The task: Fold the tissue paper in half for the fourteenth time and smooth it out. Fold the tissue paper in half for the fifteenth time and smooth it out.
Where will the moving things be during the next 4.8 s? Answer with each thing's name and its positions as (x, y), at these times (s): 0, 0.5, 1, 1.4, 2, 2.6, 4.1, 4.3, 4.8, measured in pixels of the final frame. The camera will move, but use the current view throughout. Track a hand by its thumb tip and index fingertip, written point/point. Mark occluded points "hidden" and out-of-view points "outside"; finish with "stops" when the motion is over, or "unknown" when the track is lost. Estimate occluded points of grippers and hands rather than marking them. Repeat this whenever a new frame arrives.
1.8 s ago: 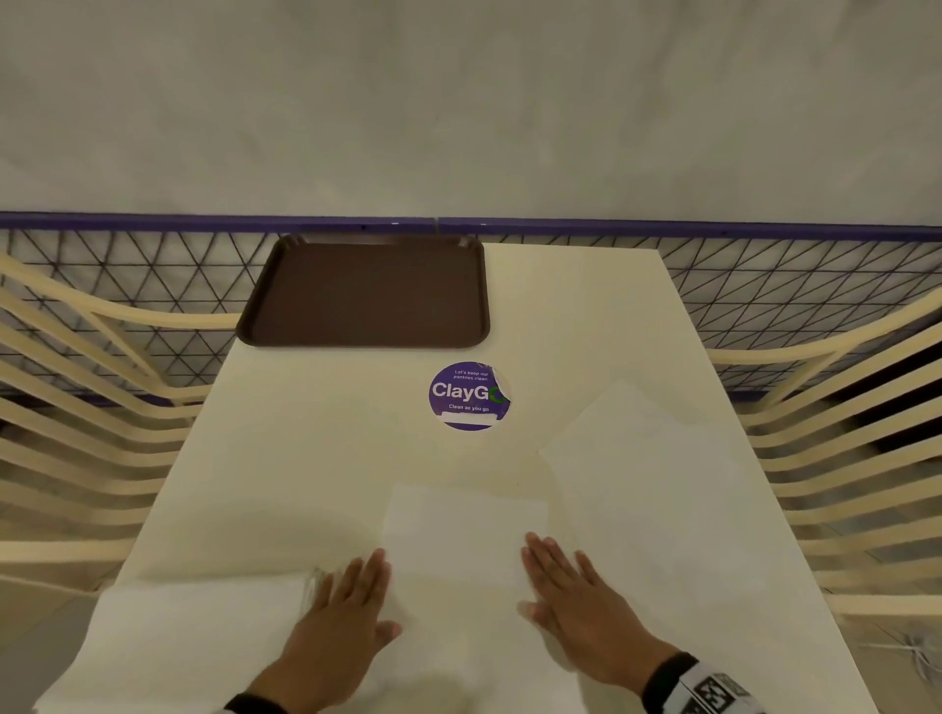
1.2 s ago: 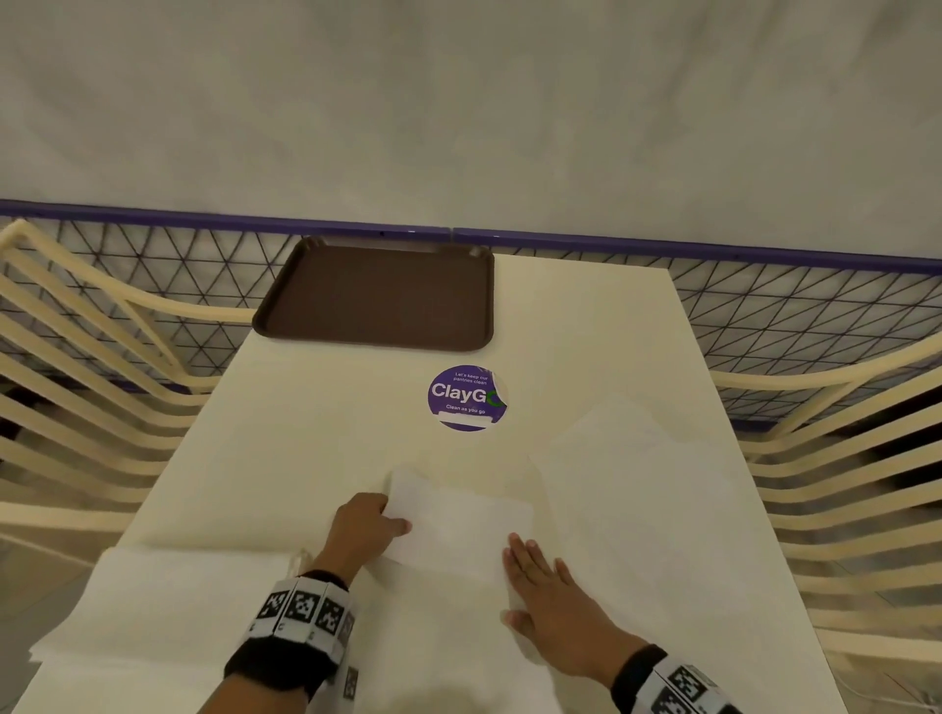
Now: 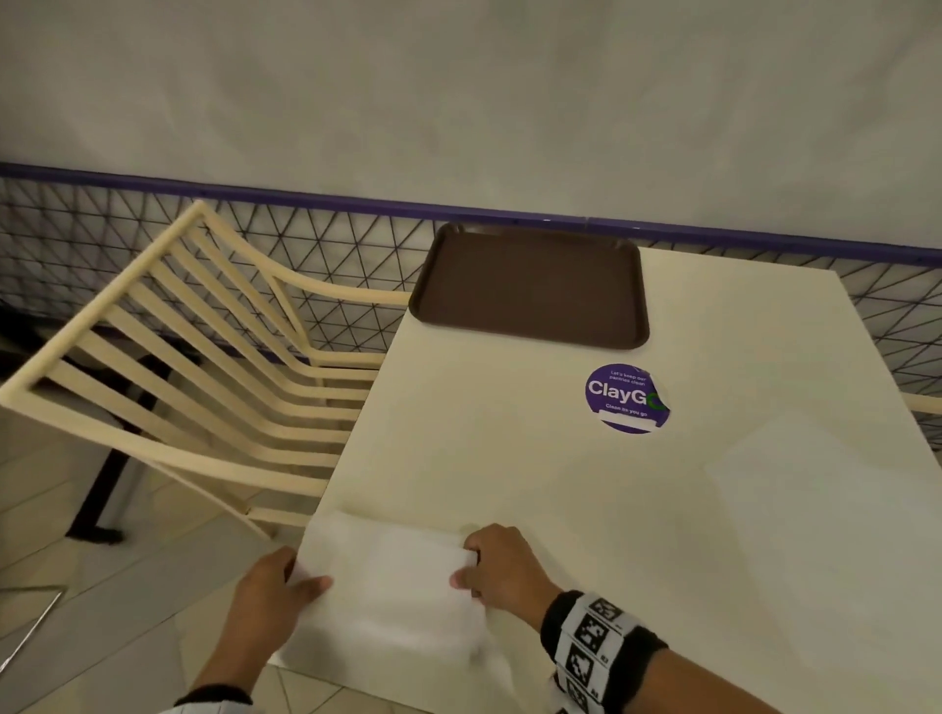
white tissue sheet: (389, 580) (405, 558) stops
white tissue sheet: (824, 545) (824, 545) (824, 545) (859, 553) (919, 514) (776, 468) (637, 526) (636, 526) (646, 536)
left hand: (330, 575)/(308, 580) (451, 487)/(445, 460) (733, 462)/(698, 437) (729, 465)/(722, 458) (735, 410)/(758, 414) (593, 443)/(604, 452) (570, 559)/(538, 587) (552, 562)/(534, 544) (582, 529)/(552, 517)
right hand: (452, 579)/(467, 573) (606, 528)/(603, 525) (897, 613)/(905, 617) (908, 610)/(914, 607) (805, 457)/(809, 461) (781, 493)/(778, 488) (668, 618)/(667, 564) (689, 612)/(683, 609) (679, 613)/(682, 552)

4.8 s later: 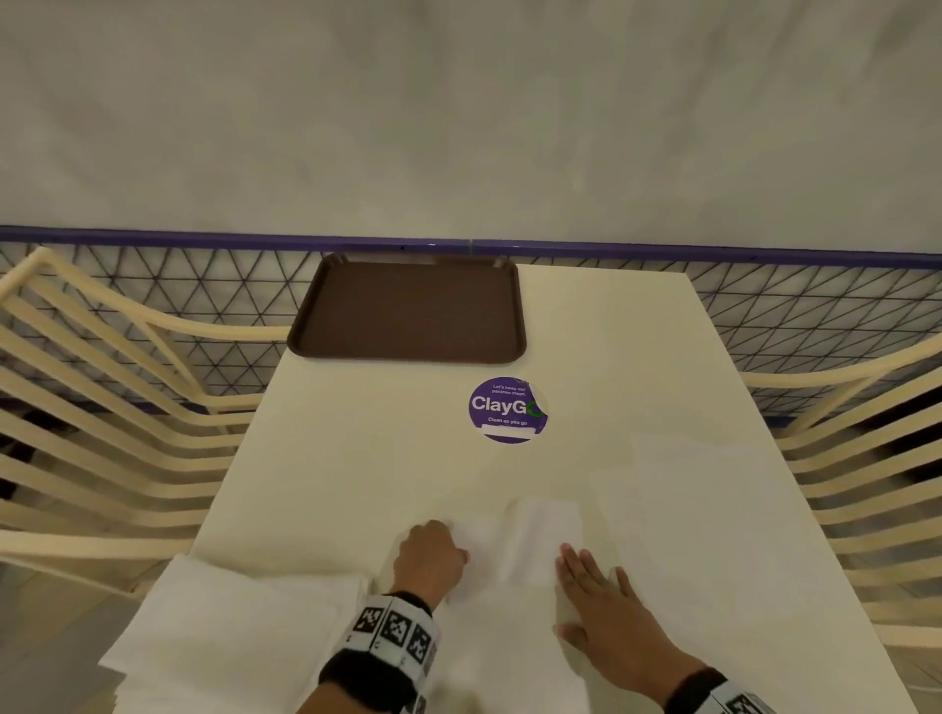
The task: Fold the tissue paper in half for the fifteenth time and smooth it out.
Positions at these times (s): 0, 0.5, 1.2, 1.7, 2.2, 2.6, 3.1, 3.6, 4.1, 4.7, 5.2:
white tissue sheet: (512, 545) (485, 572) (495, 584) (250, 608) (222, 646) (227, 651) (256, 638) (270, 592) stops
white tissue sheet: (699, 542) (699, 542) (699, 542) (699, 542) (699, 542) (699, 542) (699, 542) (699, 542) (670, 548) (616, 490) (543, 458)
left hand: (465, 547)/(439, 539) (472, 574)/(434, 538) (473, 577)/(460, 566) (174, 570)/(174, 592) (144, 642)/(125, 645) (141, 644)/(137, 614) (164, 664)/(161, 616) (506, 484)/(509, 464) (619, 487)/(610, 479) (615, 461)/(611, 399) (482, 415)/(486, 410)
right hand: (554, 614)/(559, 553) (523, 578)/(507, 505) (508, 598)/(515, 567) (354, 570)/(366, 561) (319, 601)/(320, 597) (383, 634)/(375, 652) (394, 617)/(384, 636) (662, 543)/(651, 545) (729, 564)/(730, 520) (625, 457)/(637, 460) (613, 436)/(604, 420)

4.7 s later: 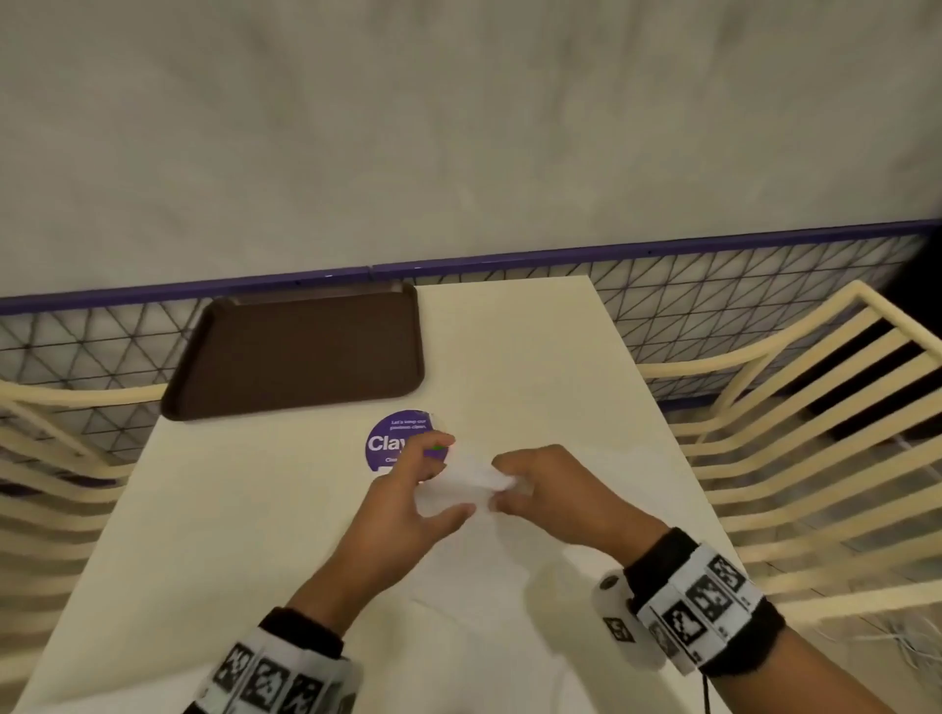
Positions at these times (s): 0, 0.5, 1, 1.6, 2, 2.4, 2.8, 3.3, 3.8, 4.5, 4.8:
white tissue sheet: (478, 537) (389, 519) (392, 604) (388, 597) (396, 598) (389, 602) (384, 606) (375, 607) outside outside outside
left hand: (473, 507)/(459, 442) (327, 478)/(327, 474) (324, 666)/(333, 658) (339, 602)/(324, 599) outside/(404, 617) (405, 676)/(412, 615) (354, 643)/(331, 603) (364, 587)/(363, 584) (72, 646)/(49, 685) outside (163, 597)/(156, 568)
right hand: (488, 498)/(500, 499) (481, 474)/(472, 458) (494, 650)/(473, 633) (484, 595)/(487, 566) (488, 601)/(492, 562) (406, 678)/(419, 605) (474, 649)/(477, 587) (470, 688)/(470, 624) (283, 608)/(295, 608) (233, 676)/(221, 690) (401, 587)/(380, 596)

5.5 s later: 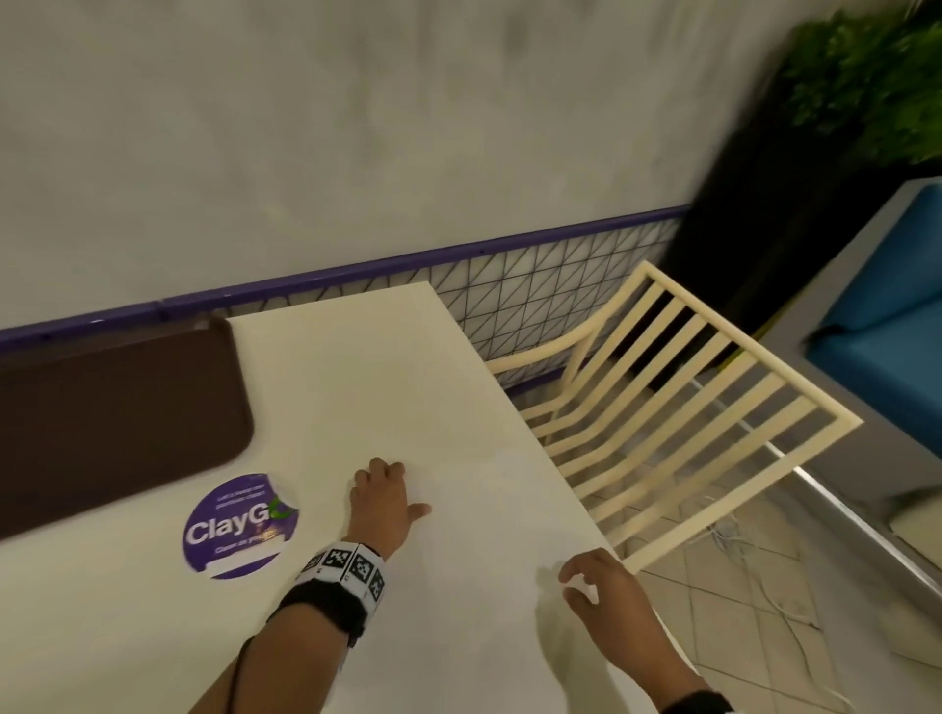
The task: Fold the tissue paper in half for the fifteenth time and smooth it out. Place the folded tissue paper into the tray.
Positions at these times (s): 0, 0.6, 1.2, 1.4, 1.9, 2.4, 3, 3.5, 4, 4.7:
white tissue sheet: (478, 574) (394, 600) outside outside outside outside outside outside outside outside
left hand: (428, 497)/(400, 468) (379, 532)/(383, 499) outside outside outside outside outside outside outside outside/(205, 665)
right hand: (563, 593)/(556, 587) (415, 524)/(402, 504) (311, 615)/(292, 628) outside outside outside/(333, 686) (367, 699)/outside (361, 665)/(391, 677) outside (354, 706)/(321, 673)

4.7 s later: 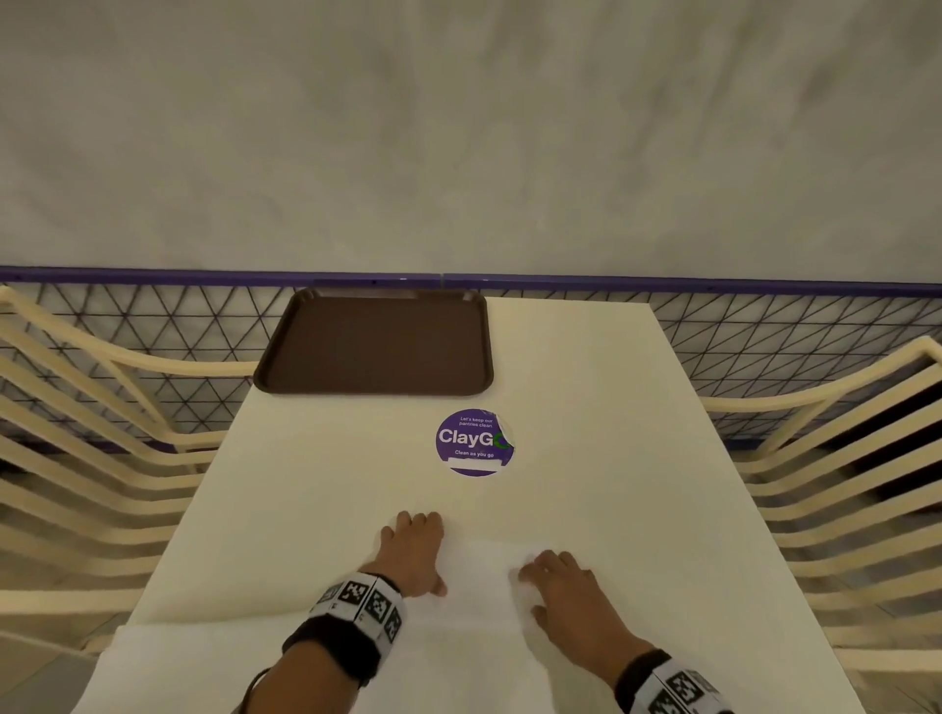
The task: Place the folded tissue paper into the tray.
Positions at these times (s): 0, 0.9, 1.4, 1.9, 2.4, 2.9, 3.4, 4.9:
white tissue sheet: (481, 581) (195, 676) (231, 679) hidden hidden hidden hidden hidden
stack of folded white tissues: (184, 673) (184, 673) (163, 701) (169, 696) (173, 641) (317, 529) (397, 492) hidden
left hand: (444, 583)/(438, 521) (136, 628)/(118, 644) (143, 670)/(123, 668) (192, 673)/(157, 671) (242, 557)/(217, 507) (338, 491)/(357, 479) (361, 453)/(398, 461) unknown
right hand: (536, 601)/(515, 566) (261, 665)/(275, 642) (307, 669)/(352, 618) (304, 686)/(346, 607) (284, 612)/(294, 582) (379, 495)/(399, 472) (424, 480)/(440, 451) unknown

